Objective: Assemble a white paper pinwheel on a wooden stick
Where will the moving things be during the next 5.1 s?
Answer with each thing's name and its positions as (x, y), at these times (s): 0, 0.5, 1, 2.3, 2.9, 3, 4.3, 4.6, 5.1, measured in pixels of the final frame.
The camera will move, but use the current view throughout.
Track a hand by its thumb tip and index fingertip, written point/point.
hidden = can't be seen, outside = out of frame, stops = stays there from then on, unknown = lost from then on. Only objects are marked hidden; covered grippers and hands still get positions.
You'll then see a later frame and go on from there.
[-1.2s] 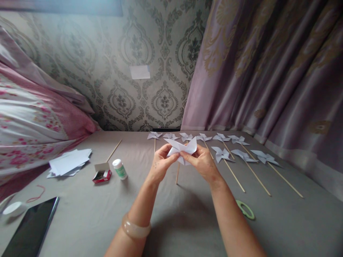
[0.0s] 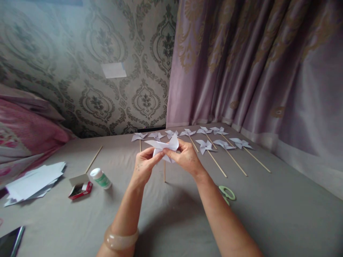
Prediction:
white paper pinwheel on a wooden stick: (164, 147) (165, 149) (166, 152) (170, 144) (158, 138) (159, 138) (166, 140) (169, 141) (170, 141)
left hand: (165, 153)/(164, 149) (166, 156)/(164, 153) (168, 156)/(164, 154) (169, 182)/(171, 180) (164, 177)/(167, 174) (164, 177)/(167, 174) (168, 180)/(170, 177) stops
right hand: (163, 150)/(164, 148) (163, 151)/(167, 151) (164, 151)/(168, 153) (177, 141)/(175, 141) (170, 164)/(160, 164) (169, 164)/(160, 166) (181, 153)/(174, 145) (185, 157)/(177, 149) (187, 153)/(181, 141)

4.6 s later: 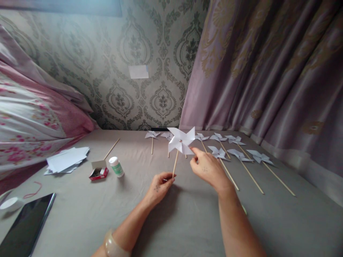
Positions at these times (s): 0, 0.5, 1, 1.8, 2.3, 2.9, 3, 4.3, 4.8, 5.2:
white paper pinwheel on a wooden stick: (181, 141) (182, 142) (183, 142) (161, 135) (175, 144) (198, 148) (198, 148) (198, 154) stops
green-handled scissors: (244, 209) (244, 209) (244, 209) (244, 209) (244, 209) (244, 209) (244, 209) (244, 209) (235, 205) (256, 233)
left hand: (176, 179)/(178, 177) (176, 179)/(178, 177) (176, 179)/(178, 177) (175, 173)/(174, 169) (188, 187)/(187, 188) (188, 188)/(186, 189) (187, 188)/(186, 188) (189, 190)/(187, 189) (188, 189)/(186, 189) (190, 193)/(188, 191)
right hand: (195, 159)/(189, 150) (198, 156)/(193, 143) (198, 153)/(195, 141) (170, 177)/(170, 179) (185, 192)/(186, 194) (213, 188)/(213, 186) (212, 188)/(212, 185) (207, 185)/(210, 183) (230, 201)/(231, 197) (251, 231)/(251, 229)

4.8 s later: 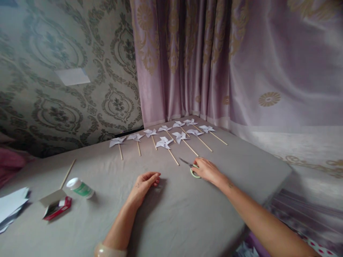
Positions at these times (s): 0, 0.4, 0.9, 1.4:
green-handled scissors: (193, 168) (203, 176) (194, 186) (171, 191)
left hand: (161, 174)/(161, 175) (163, 176)/(163, 177) (155, 200)/(158, 202) outside
right hand: (194, 168)/(194, 166) (208, 180)/(209, 179) (196, 189)/(199, 189) (174, 193)/(175, 190)

